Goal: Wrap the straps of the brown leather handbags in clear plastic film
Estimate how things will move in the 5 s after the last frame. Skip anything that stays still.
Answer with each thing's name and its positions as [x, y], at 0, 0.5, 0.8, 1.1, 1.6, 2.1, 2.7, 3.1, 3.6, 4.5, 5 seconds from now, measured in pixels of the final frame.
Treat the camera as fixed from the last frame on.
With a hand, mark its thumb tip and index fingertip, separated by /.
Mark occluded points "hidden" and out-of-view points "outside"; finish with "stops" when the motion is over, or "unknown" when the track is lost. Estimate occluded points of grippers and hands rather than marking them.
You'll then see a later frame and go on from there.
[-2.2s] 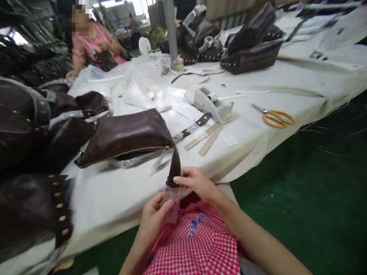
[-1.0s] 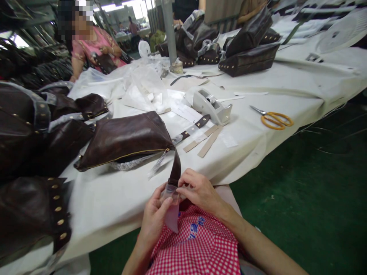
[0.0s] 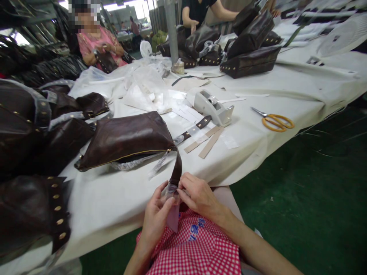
short clear plastic sleeve: [173, 209] [172, 208] [172, 207] [175, 209] [174, 207] [175, 207] [179, 207] [177, 205] [177, 208] [177, 201] [176, 204]
left hand: [176, 196]/[168, 181] [176, 193]/[172, 181] [175, 194]/[172, 181] [178, 195]/[177, 183] [177, 193]/[175, 182] [174, 188]/[178, 183] [178, 189]/[177, 188] [177, 185]/[174, 193] [181, 184]/[178, 190] [177, 184]/[178, 190] [179, 176]/[176, 181]
right hand: [178, 189]/[179, 192] [180, 193]/[177, 196] [180, 192]/[180, 193] [180, 190]/[183, 189] [177, 171]/[181, 175] [176, 175]/[183, 177] [177, 178]/[185, 178] [178, 177]/[183, 180] [180, 176]/[181, 179] [178, 178]/[186, 183] [185, 181]/[185, 181]

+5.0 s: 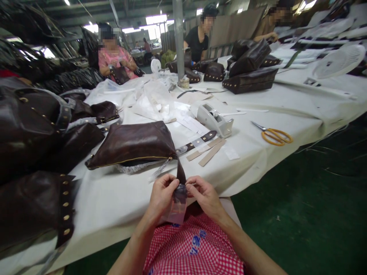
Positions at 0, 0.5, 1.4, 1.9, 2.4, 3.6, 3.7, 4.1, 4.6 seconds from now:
brown leather handbag: [133, 144] [131, 145] [129, 144] [130, 144] [129, 146] [125, 139] [124, 137] [123, 134] [103, 146]
short clear plastic sleeve: [177, 206] [173, 211] [178, 197] [185, 195] [178, 179] [172, 153] stops
long clear plastic strap sleeve: [134, 168] [134, 168] [134, 168] [134, 168] [134, 168] [114, 175] [110, 174] [81, 162] [96, 220]
left hand: [180, 181]/[178, 186] [179, 183]/[175, 188] [176, 172]/[178, 177] [184, 180]/[185, 183] [186, 191]/[184, 186] [80, 155]/[77, 159] [82, 151]/[79, 155] [95, 133]/[97, 138] [66, 146]/[85, 167]
right hand: [186, 186]/[186, 187] [184, 188]/[188, 192] [186, 173]/[187, 178] [181, 166]/[181, 169] [177, 151]/[177, 155] [140, 162]/[140, 159] [132, 165]/[133, 161] [45, 175]/[55, 175] [55, 149]/[64, 170]

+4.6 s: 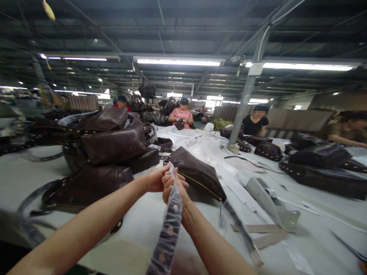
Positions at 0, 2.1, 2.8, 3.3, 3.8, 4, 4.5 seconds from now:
brown leather handbag: [195, 173] [191, 189] [186, 190] [187, 190] [189, 191] [189, 192] [193, 195]
long clear plastic strap sleeve: [171, 222] [149, 234] [149, 236] [153, 235] [155, 239] [157, 240] [157, 254]
yellow-handled scissors: [353, 252] hidden [193, 226] [193, 231] [194, 232] [193, 233] [204, 253]
left hand: [174, 162]/[178, 179] [158, 239]/[160, 239] [162, 242]/[163, 244] [165, 235]/[165, 243] [169, 233]/[169, 244] [169, 233]/[167, 245] [173, 241]/[170, 252]

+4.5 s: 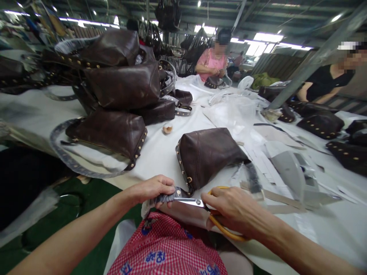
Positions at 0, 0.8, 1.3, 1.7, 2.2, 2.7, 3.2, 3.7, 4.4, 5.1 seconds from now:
brown leather handbag: [209, 155] [208, 157] [210, 158] [211, 159] [211, 151] [207, 145] [210, 138] [210, 138] [212, 139] [211, 147]
long clear plastic strap sleeve: [162, 199] [165, 203] [167, 209] [168, 213] [161, 199] [135, 194] [175, 173] [167, 176] [174, 178] [178, 209]
yellow-handled scissors: [210, 208] [215, 217] outside hidden hidden hidden hidden hidden hidden outside
right hand: [206, 215]/[209, 206] [212, 222]/[211, 214] outside unknown

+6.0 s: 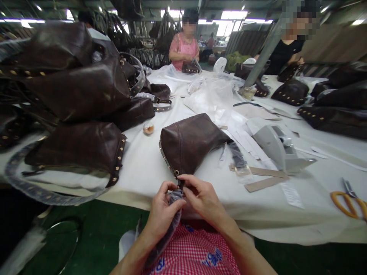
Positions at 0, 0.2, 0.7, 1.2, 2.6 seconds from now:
brown leather handbag: [189, 143] [190, 143] [190, 143] [193, 142] [196, 135]
long clear plastic strap sleeve: [170, 222] [169, 222] [165, 221] [178, 198] [145, 195]
left hand: [183, 201]/[177, 191] [182, 195]/[176, 191] [177, 193]/[176, 197] [174, 191]/[180, 194] [167, 188]/[168, 195]
right hand: [186, 188]/[178, 181] [186, 191]/[175, 189] [184, 192]/[177, 193] [186, 194]/[179, 196] [177, 172]/[169, 169]

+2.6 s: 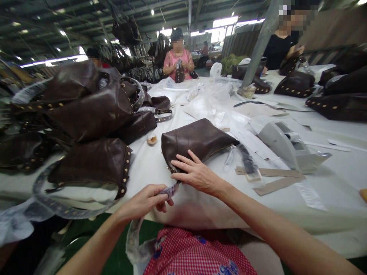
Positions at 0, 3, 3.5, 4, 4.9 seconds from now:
brown leather handbag: [194, 142] [215, 142] [217, 143] [217, 140] [196, 137]
long clear plastic strap sleeve: [150, 205] [256, 239] [255, 244] outside [228, 250]
right hand: [179, 179]/[172, 177] outside outside outside outside

